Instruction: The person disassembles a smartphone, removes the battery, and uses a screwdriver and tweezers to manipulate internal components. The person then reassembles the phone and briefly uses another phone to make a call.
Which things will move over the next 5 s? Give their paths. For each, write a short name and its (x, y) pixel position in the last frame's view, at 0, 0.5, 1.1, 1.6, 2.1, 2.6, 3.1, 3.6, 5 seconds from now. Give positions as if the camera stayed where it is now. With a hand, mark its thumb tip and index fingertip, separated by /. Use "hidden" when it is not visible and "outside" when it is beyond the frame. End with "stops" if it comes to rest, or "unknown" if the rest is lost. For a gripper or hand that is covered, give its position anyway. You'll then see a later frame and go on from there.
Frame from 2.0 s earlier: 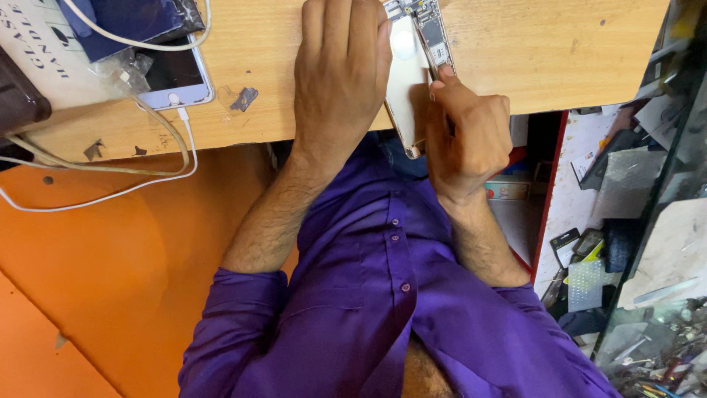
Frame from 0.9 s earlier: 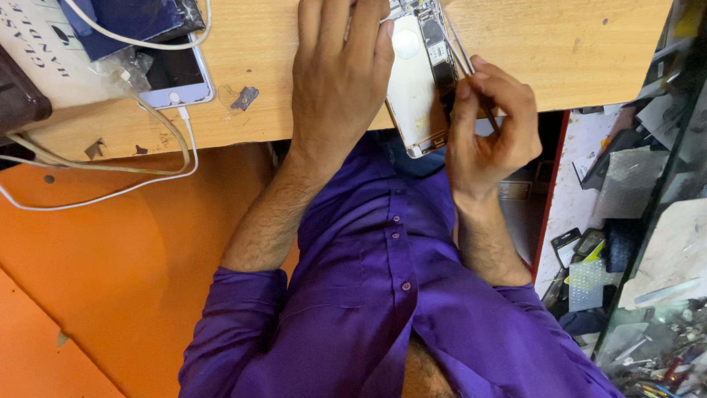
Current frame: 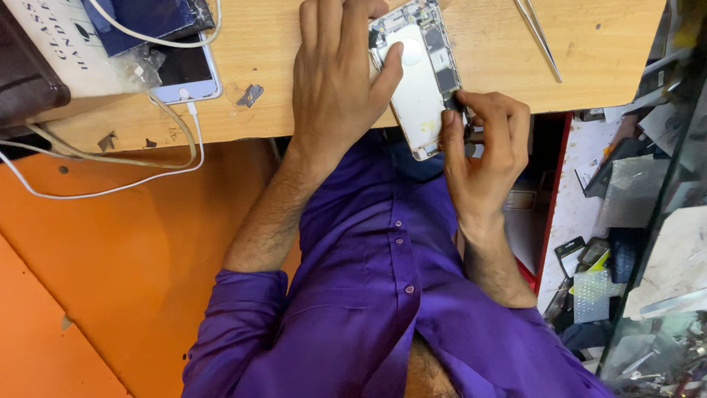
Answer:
opened smartphone housing with logic board: (422, 76) (432, 107) (426, 91) (437, 85) (430, 88) (429, 96) (429, 101) (427, 99) (422, 102)
left hand: (397, 47)/(376, 12) (422, 82)/(407, 44) (419, 77)/(405, 22) (407, 64)/(395, 10) (394, 46)/(387, 17) (414, 53)/(400, 20) (409, 58)/(399, 23) (416, 63)/(404, 22) (422, 55)/(412, 56)
right hand: (453, 110)/(463, 98) (454, 91)/(473, 66) (448, 60)/(459, 48) (468, 46)/(476, 42) (455, 54)/(471, 47) (453, 56)/(468, 49) (455, 59)/(455, 25) (455, 56)/(454, 25) (444, 64)/(446, 29)

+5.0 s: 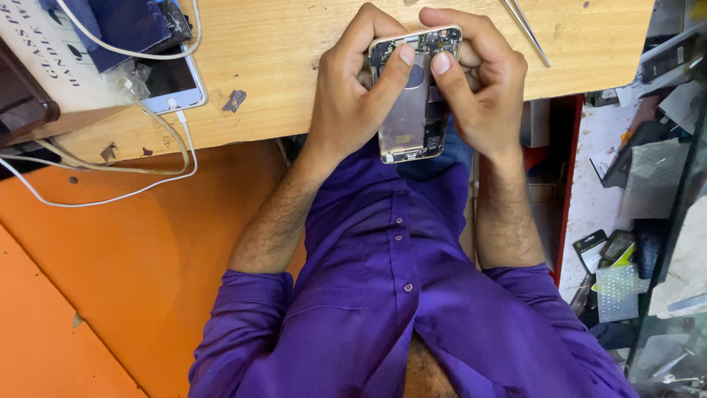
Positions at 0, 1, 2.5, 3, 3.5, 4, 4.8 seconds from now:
opened smartphone housing with logic board: (414, 96) (414, 95) (413, 62) (414, 62) (410, 62) (411, 59) (405, 60)
left hand: (410, 49)/(401, 50) (421, 45)/(411, 44) (374, 50)/(352, 32) (377, 47)/(356, 40) (374, 46)/(359, 40) (380, 50)/(366, 38) (368, 65)/(366, 36)
right hand: (435, 56)/(436, 21) (436, 55)/(443, 14) (441, 52)/(441, 41) (429, 57)/(433, 43) (432, 60)/(423, 36) (433, 64)/(421, 38) (427, 68)/(416, 39)

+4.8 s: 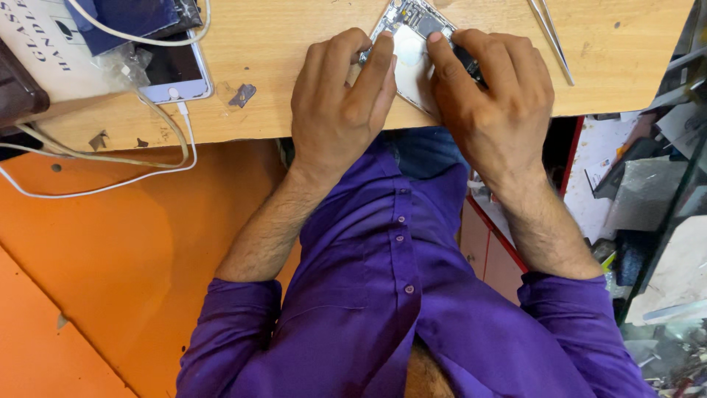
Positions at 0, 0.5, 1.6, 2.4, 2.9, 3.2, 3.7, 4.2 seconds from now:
left hand: (384, 66)/(386, 36) (382, 65)/(384, 30) (384, 55)/(377, 46) (385, 57)/(375, 49) (382, 66)/(400, 30) (379, 60)/(395, 31) (388, 72)/(405, 37) (383, 73)/(404, 39)
right hand: (446, 73)/(439, 43) (450, 76)/(436, 40) (461, 68)/(446, 50) (457, 75)/(449, 48) (454, 70)/(446, 48) (456, 72)/(446, 51) (460, 80)/(447, 55) (442, 72)/(438, 51)

